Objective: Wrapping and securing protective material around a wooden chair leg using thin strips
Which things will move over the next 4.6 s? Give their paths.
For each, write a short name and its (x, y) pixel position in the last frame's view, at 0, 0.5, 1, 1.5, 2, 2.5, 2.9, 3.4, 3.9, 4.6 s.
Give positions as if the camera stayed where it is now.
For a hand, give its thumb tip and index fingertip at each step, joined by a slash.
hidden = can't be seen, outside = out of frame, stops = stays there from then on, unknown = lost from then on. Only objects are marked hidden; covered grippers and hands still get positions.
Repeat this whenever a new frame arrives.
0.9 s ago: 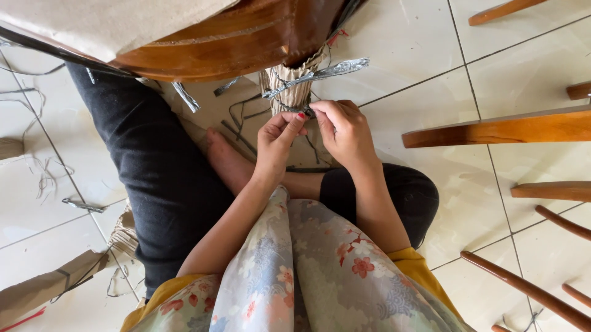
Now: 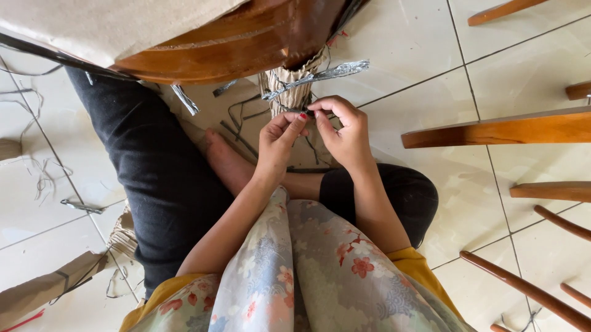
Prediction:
thin dark gray plastic strip: (307, 113) (308, 113) (309, 114) (292, 120) (291, 118) (296, 106) (299, 104) stops
left hand: (305, 115)/(307, 119) (305, 115)/(307, 119) (305, 114)/(308, 121) (282, 107)/(292, 127) (253, 100)/(266, 116) (237, 94)/(254, 113) (249, 93)/(263, 110) (282, 104)/(288, 114) (287, 114)/(288, 110) (293, 111)/(289, 108)
right hand: (318, 108)/(309, 107) (319, 113)/(313, 112) (318, 121)/(316, 110) (291, 152)/(302, 156) (301, 143)/(313, 151) (311, 114)/(323, 125) (313, 115)/(325, 126) (313, 115)/(327, 127) (315, 119)/(327, 130) (310, 127)/(325, 137)

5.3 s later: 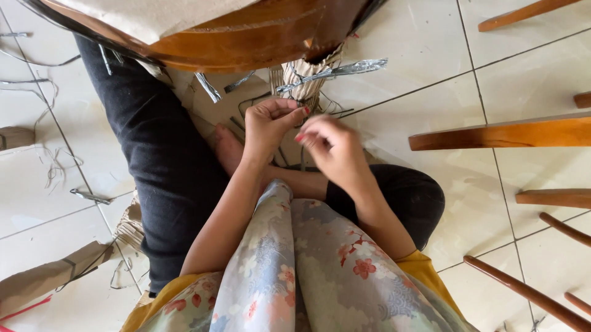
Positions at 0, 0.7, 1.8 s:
right hand: (295, 134)/(302, 139) (298, 121)/(307, 113) (305, 118)/(306, 108)

